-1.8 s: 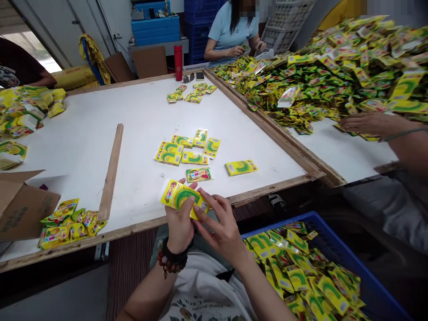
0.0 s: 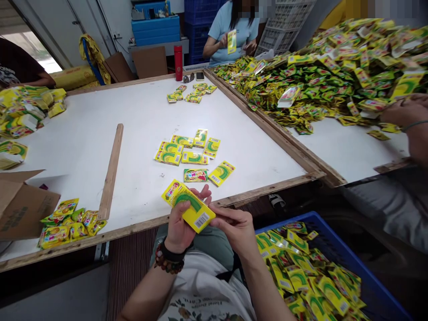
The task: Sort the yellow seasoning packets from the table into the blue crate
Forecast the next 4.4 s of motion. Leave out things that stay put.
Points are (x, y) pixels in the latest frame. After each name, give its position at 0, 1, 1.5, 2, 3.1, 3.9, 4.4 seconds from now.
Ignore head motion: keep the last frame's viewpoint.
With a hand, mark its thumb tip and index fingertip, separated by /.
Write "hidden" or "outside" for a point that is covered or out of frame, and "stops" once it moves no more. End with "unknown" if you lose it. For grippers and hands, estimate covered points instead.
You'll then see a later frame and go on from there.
yellow seasoning packet: (189, 206) (203, 196) (202, 197) (204, 196) (203, 199) (200, 204) (200, 205)
left hand: (193, 201)/(196, 194) (209, 204)/(199, 187) (208, 205)/(195, 189) (212, 203)/(199, 185) (211, 205)/(199, 192) (212, 210)/(198, 192) (211, 210)/(198, 191)
right hand: (208, 220)/(210, 207) (201, 200)/(198, 191) (196, 198)/(193, 189) (201, 195)/(199, 198) (204, 195)/(202, 197) (203, 204)/(195, 193) (199, 202)/(192, 191)

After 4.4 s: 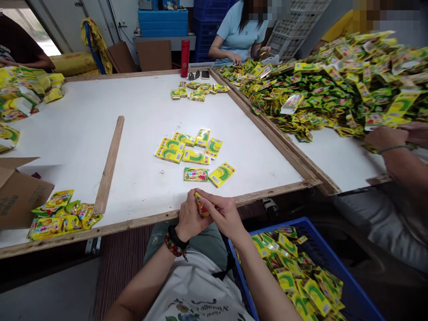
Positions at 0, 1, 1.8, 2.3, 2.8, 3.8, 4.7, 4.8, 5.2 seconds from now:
seasoning packet with red and green front: (196, 175) (195, 188) (199, 201) hidden hidden hidden hidden hidden hidden
yellow seasoning packet: (169, 155) (169, 155) (169, 155) (171, 156) (174, 155) (198, 202) (239, 222) hidden hidden
yellow seasoning packet: (196, 158) (196, 158) (196, 158) (196, 158) (196, 158) (196, 158) (196, 158) (196, 158) (209, 166)
left hand: (211, 209)/(199, 189) (199, 192)/(191, 173) (208, 210)/(201, 193) (162, 159)/(170, 150) (167, 158)/(175, 154) (207, 208)/(194, 192) (212, 206)/(213, 193) (207, 180)/(213, 174) (206, 175)/(207, 173)
right hand: (200, 201)/(194, 189) (208, 186)/(198, 188) (197, 203)/(191, 189) (270, 224)/(269, 215) (179, 166)/(179, 152) (201, 202)/(192, 190) (242, 218)/(232, 207) (267, 225)/(262, 216) (244, 203)/(239, 188)

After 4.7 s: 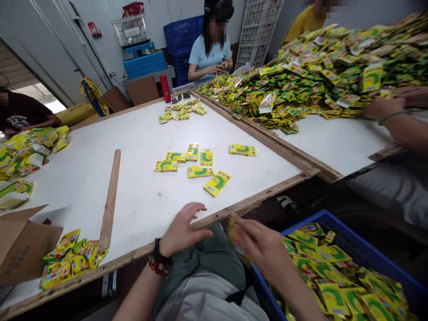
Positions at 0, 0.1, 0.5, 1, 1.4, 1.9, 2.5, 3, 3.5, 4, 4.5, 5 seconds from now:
yellow seasoning packet: (200, 171) (200, 171) (201, 179) (196, 215) (199, 215) (198, 215) hidden hidden hidden hidden hidden hidden
yellow seasoning packet: (166, 166) (166, 166) (166, 166) (166, 166) (166, 166) (166, 166) (168, 168) (182, 207) (200, 220) (202, 221) hidden hidden
yellow seasoning packet: (217, 183) (217, 183) (217, 183) (217, 183) (217, 183) (217, 183) (217, 183) (217, 183) (217, 183) (217, 183) (219, 180) (203, 211)
left hand: (207, 220)/(206, 206) (199, 194)/(204, 187) (200, 188)/(201, 186) (205, 219)/(188, 200) (210, 222)/(196, 202) (205, 221)/(198, 209) (168, 176)/(167, 168) (189, 209)/(173, 195) (211, 226)/(200, 207) (215, 230)/(207, 211) (218, 189)/(218, 179) (210, 218)/(195, 195)
right hand: (238, 226)/(227, 217) (268, 229)/(263, 220) (235, 211)/(231, 196) (199, 206)/(198, 215) (195, 218)/(190, 206) (193, 218)/(186, 203) (245, 227)/(238, 214) (190, 219)/(185, 202) (196, 219)/(190, 207) (208, 224)/(195, 212) (239, 213)/(234, 200) (203, 201)/(201, 210)

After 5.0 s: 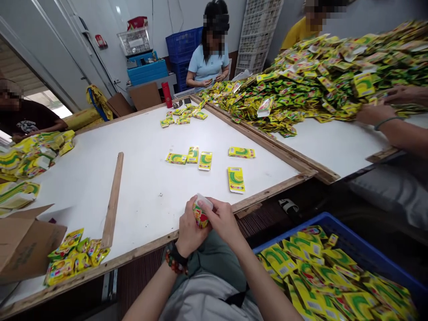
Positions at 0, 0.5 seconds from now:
right hand: (202, 201)/(200, 211) (195, 210)/(191, 200)

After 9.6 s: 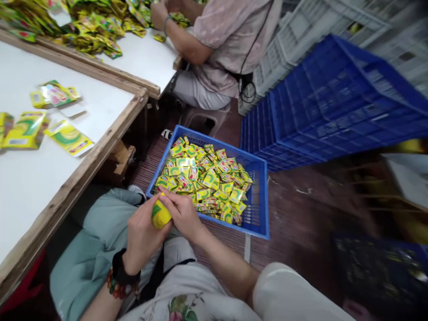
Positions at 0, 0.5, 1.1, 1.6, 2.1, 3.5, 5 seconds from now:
seasoning packet with open flap: (59, 95) (59, 95) (59, 95) outside outside outside hidden
yellow seasoning packet: (25, 129) (25, 129) (25, 129) (6, 193) hidden outside outside
left hand: (169, 214)/(162, 194) (137, 211)/(136, 198) outside outside outside (13, 253)/outside unknown
right hand: (159, 197)/(152, 190) (214, 194)/(218, 193) (43, 131)/(44, 103) outside outside outside unknown

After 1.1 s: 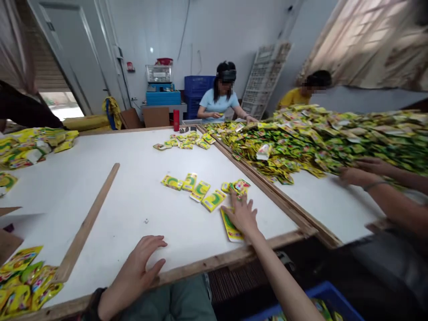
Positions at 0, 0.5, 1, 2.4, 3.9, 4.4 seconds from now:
yellow seasoning packet: (200, 191) (200, 191) (200, 191) (200, 191) (141, 231) (172, 265)
seasoning packet with open flap: (239, 187) (195, 202) (163, 249) (174, 264) hidden hidden
yellow seasoning packet: (214, 200) (188, 220) hidden (172, 232) stops
left hand: (162, 257)/(167, 247) (170, 232)/(170, 216) (173, 261)/(151, 231) (184, 275)/(180, 250) (152, 235)/(128, 218) (181, 277)/(165, 249)
right hand: (223, 204)/(234, 191) (191, 208)/(194, 191) (168, 270)/(184, 225) (164, 268)/(160, 248) (157, 257)/(149, 237) (167, 264)/(159, 248)

